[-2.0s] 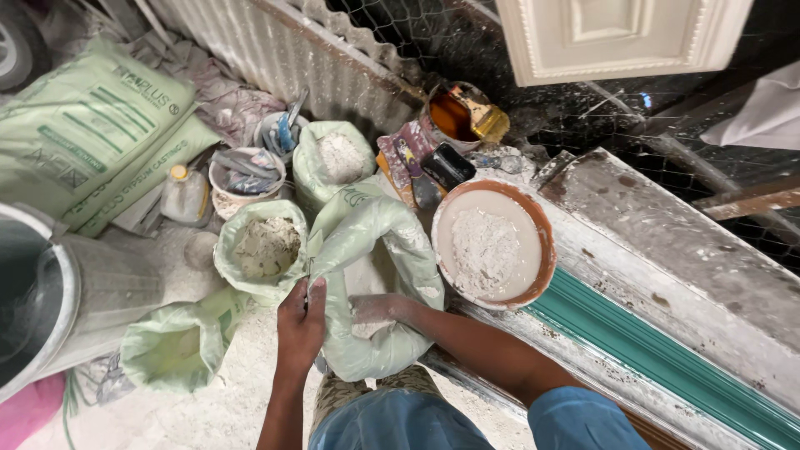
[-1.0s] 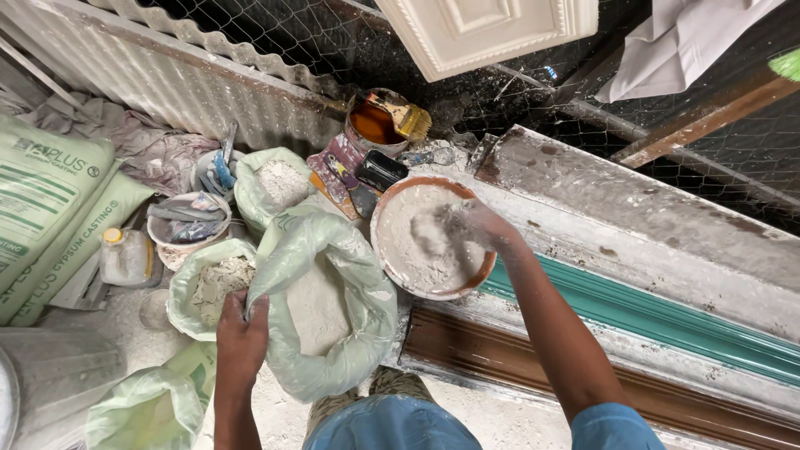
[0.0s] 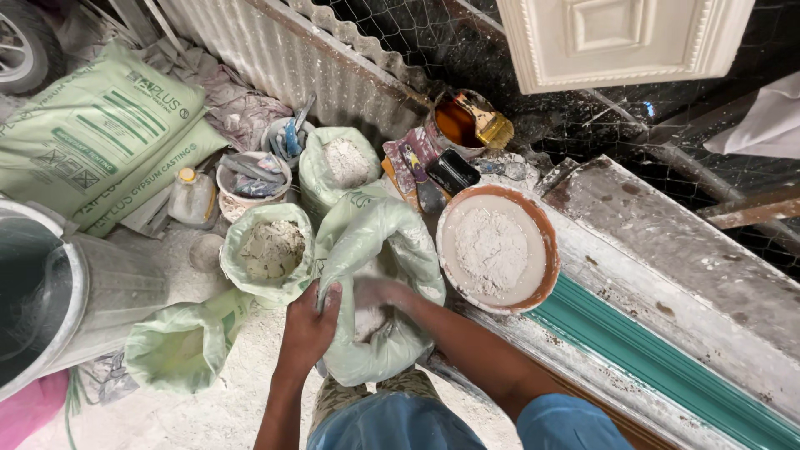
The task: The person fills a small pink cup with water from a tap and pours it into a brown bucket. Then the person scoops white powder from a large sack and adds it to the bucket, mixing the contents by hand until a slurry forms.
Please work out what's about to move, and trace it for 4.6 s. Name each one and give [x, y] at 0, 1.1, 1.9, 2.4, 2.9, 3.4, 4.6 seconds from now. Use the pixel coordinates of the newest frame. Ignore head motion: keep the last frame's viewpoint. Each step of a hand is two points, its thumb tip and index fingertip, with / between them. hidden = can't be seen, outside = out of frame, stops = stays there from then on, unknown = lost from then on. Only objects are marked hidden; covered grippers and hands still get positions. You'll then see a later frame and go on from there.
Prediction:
left hand: [338, 287]/[335, 280] [340, 278]/[335, 277] [338, 273]/[336, 275] [343, 294]/[353, 291] [331, 284]/[340, 278] [329, 276]/[339, 273] [323, 264]/[331, 265]
right hand: [329, 303]/[330, 290] [383, 289]/[367, 289] [488, 244]/[483, 238] [350, 274]/[352, 252] [332, 265]/[333, 247] [321, 328]/[318, 318] [517, 230]/[519, 238]

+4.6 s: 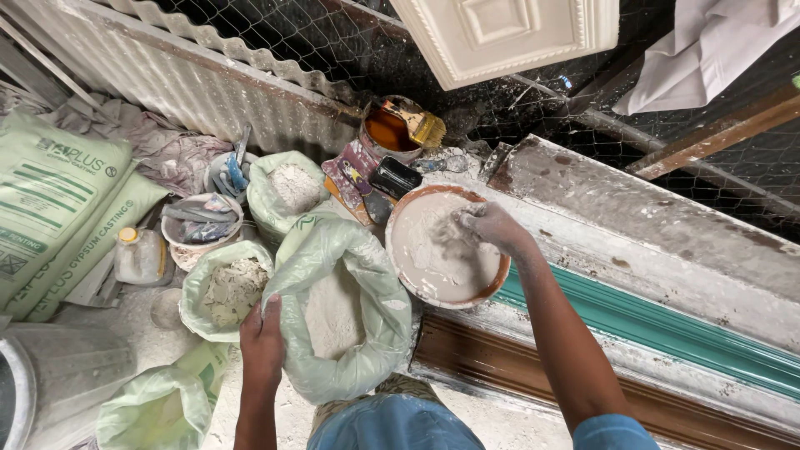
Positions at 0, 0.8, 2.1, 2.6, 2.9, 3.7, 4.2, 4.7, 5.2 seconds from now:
left hand: [274, 298]/[285, 297] [307, 318]/[316, 307] [280, 301]/[291, 299] [275, 301]/[285, 296] [278, 322]/[270, 314] [320, 344]/[303, 337] [321, 362]/[296, 361] [322, 364]/[298, 361] [315, 353]/[276, 351]
right hand: [463, 220]/[467, 227] [305, 287]/[304, 260] [415, 258]/[394, 249] [450, 227]/[460, 227] [455, 224]/[455, 227] [296, 285]/[283, 271] [309, 374]/[310, 363] [271, 357]/[251, 337] [317, 298]/[297, 319]

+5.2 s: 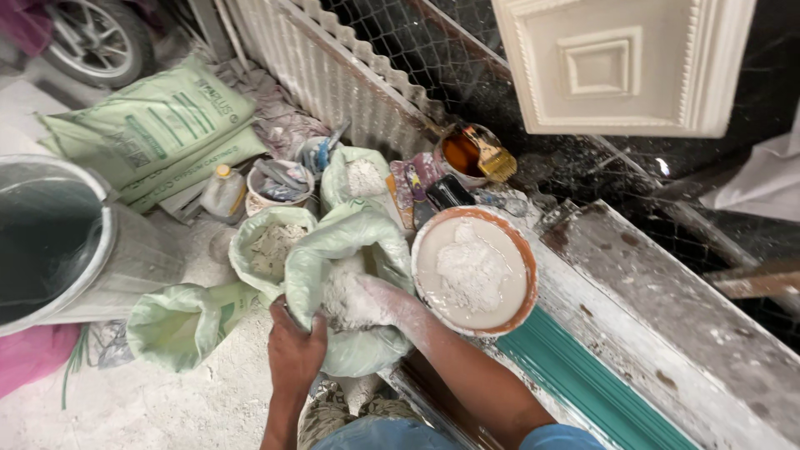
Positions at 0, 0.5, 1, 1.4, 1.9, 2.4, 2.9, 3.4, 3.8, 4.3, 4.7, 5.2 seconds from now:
light green sack of white powder: [348, 290] [350, 288] [348, 289] [349, 286] [304, 285] [145, 392] [56, 429] [74, 407] [100, 380] stops
left hand: [319, 314]/[289, 298] [320, 308]/[285, 284] [319, 316]/[283, 299] [314, 318]/[294, 323] [237, 331]/[231, 319] outside/[37, 449] outside [1, 382]/[1, 364] [45, 346]/[42, 337] [74, 377]/[77, 356] [156, 407]/[160, 368] [296, 408]/[294, 425]
right hand: [342, 270]/[318, 281] [486, 242]/[475, 246] [481, 262]/[471, 258] [437, 262]/[437, 253] [352, 212]/[364, 190] [219, 302]/[220, 295] [143, 395]/[152, 378] [130, 410]/[151, 400] [129, 380]/[144, 376] [108, 419]/[120, 417] outside/[228, 449] outside

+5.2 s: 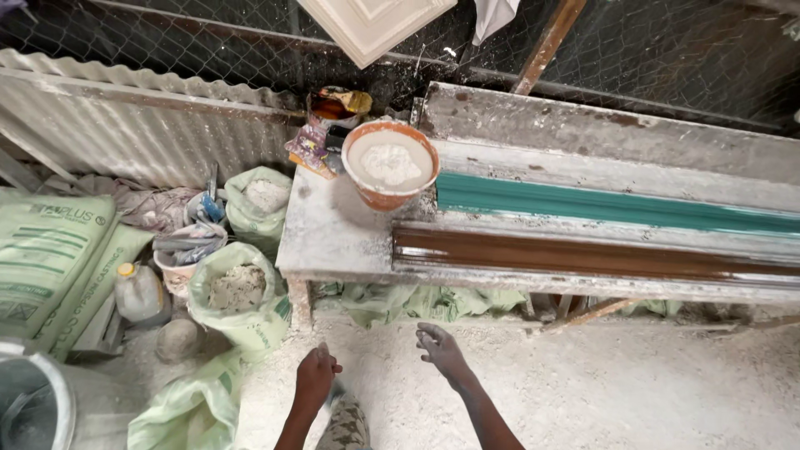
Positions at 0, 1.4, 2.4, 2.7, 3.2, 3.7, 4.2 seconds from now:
brown mixing bucket: [390, 162] [387, 174] [337, 213] [320, 226] [324, 229] [319, 219] [317, 217]
left hand: [328, 338]/[336, 356] [374, 211]/[358, 217] [318, 252]/[296, 246] [304, 269]/[281, 264] [263, 251]/[269, 262] [260, 221]/[247, 228] [262, 218]/[256, 223]
right hand: [418, 332]/[416, 322] [402, 147]/[400, 136] [357, 171]/[357, 169] [340, 182]/[340, 180] [338, 183]/[330, 170] [336, 199]/[337, 189] [336, 193]/[330, 188]

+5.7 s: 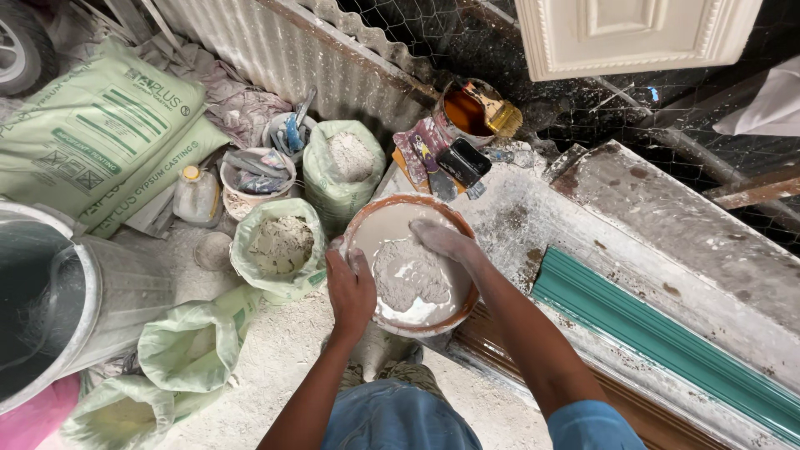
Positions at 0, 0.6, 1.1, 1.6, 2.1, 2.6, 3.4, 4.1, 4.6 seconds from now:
right hand: [406, 218]/[409, 232] [392, 230]/[402, 250] [400, 284]/[404, 277] [384, 247]/[391, 253] [391, 243]/[397, 254] [375, 267]/[387, 280] [393, 293]/[405, 281] [422, 280]/[424, 273] [420, 290]/[421, 287]

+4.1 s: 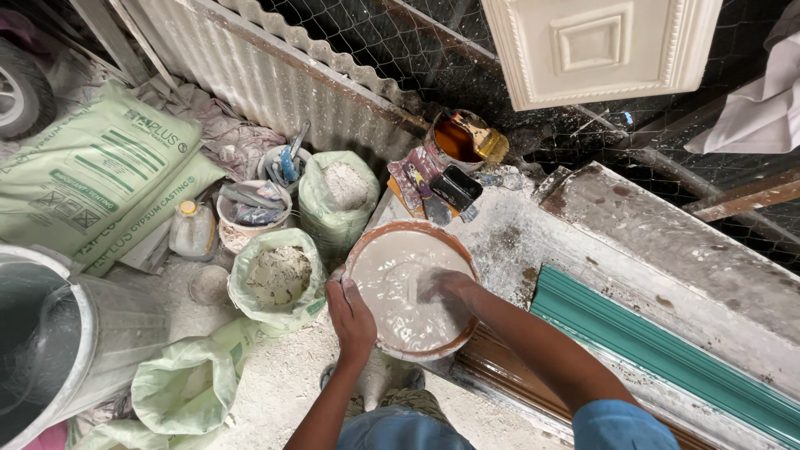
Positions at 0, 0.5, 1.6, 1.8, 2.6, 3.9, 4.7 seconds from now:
left hand: [349, 282]/[348, 271] [349, 279]/[348, 272] [366, 282]/[357, 264] [367, 279]/[361, 267] [280, 244]/[267, 230] [324, 284]/[324, 275] [335, 278]/[323, 277]
right hand: [422, 305]/[423, 298] [420, 316]/[421, 313] [377, 268]/[367, 271] [374, 270]/[363, 271] [388, 303]/[382, 288] [361, 298]/[345, 298] [402, 307]/[379, 285]

